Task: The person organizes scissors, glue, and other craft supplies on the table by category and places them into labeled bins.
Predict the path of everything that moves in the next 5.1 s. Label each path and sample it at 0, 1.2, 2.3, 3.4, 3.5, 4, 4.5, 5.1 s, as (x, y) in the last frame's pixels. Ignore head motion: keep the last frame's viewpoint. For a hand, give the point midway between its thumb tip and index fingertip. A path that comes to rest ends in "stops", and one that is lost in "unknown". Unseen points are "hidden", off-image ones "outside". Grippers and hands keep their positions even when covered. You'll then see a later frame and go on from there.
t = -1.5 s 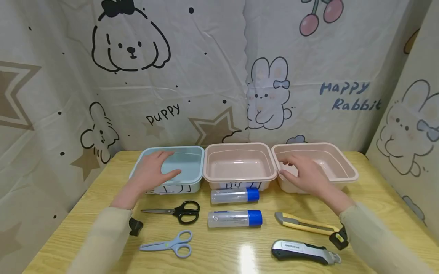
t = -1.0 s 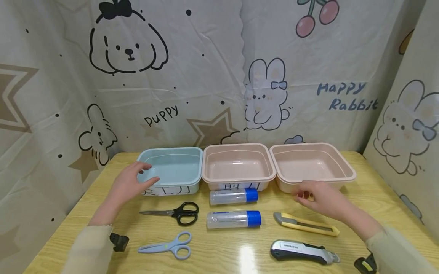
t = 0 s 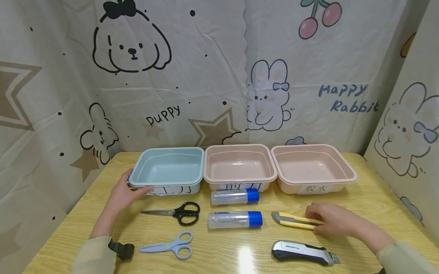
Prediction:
yellow utility knife: (303, 222) (229, 181) (180, 168) (172, 180) stops
right hand: (307, 223) (234, 182) (185, 167) (186, 174) (190, 174) (224, 187) (262, 213) (301, 245)

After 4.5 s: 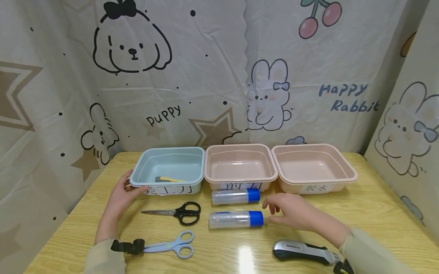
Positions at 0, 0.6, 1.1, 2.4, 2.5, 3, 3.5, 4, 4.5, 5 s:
black and silver utility knife: (306, 252) (306, 252) (306, 251) (237, 196) (229, 189) (200, 169) (182, 168) (180, 171) stops
right hand: (263, 213) (302, 244) (316, 252) (247, 195) (239, 189) (212, 173) (193, 173) (185, 172) (190, 167) (216, 171)

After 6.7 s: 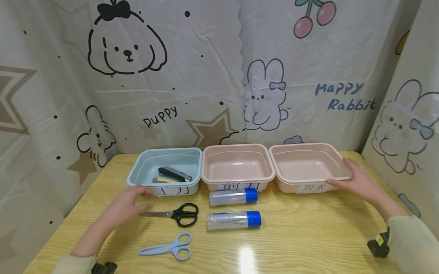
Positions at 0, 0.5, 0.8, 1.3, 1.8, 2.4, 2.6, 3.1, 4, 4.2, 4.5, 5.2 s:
black-handled scissors: (174, 215) (174, 215) (174, 214) (175, 211) (190, 201) (218, 174) (227, 167) (241, 161) (240, 172) stops
left hand: (155, 199) (166, 213) (167, 215) (168, 211) (183, 201) (209, 177) (217, 169) (232, 164) (228, 168) (229, 167) (229, 170) (201, 194)

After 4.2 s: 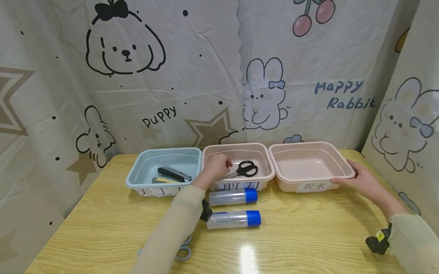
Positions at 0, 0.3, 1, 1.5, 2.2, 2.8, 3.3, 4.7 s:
light blue scissors: (181, 250) (181, 250) (181, 250) (181, 250) (171, 246) (176, 231) (195, 201) (236, 160)
left hand: (228, 166) (228, 169) (201, 194) (180, 226) (158, 249) (166, 233) (186, 204) (228, 163)

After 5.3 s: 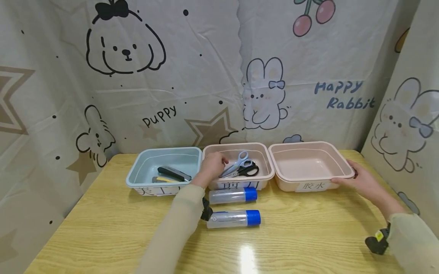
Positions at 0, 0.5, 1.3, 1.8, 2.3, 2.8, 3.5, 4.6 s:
clear glue bottle with blue cap: (233, 218) (233, 218) (233, 218) (233, 218) (233, 218) (242, 218) (272, 194) (298, 165)
left hand: (224, 163) (224, 164) (222, 177) (229, 209) (224, 217) (232, 214) (259, 195) (283, 166)

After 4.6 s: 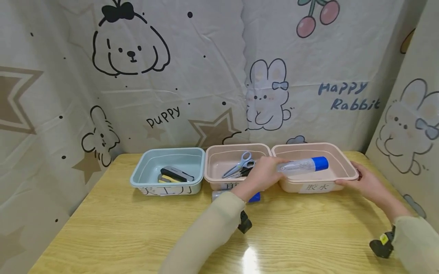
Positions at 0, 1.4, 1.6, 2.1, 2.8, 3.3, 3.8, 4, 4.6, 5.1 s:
clear glue bottle with blue cap: (302, 166) (311, 177) stops
clear glue bottle with blue cap: (228, 196) (228, 196) (228, 196) (228, 196) (236, 196) (240, 206) (262, 198) (275, 187) (299, 165) (311, 159)
left hand: (287, 167) (294, 167) (289, 169) (270, 182) (235, 195) (235, 204) (255, 197) (266, 187) (289, 166) (301, 159)

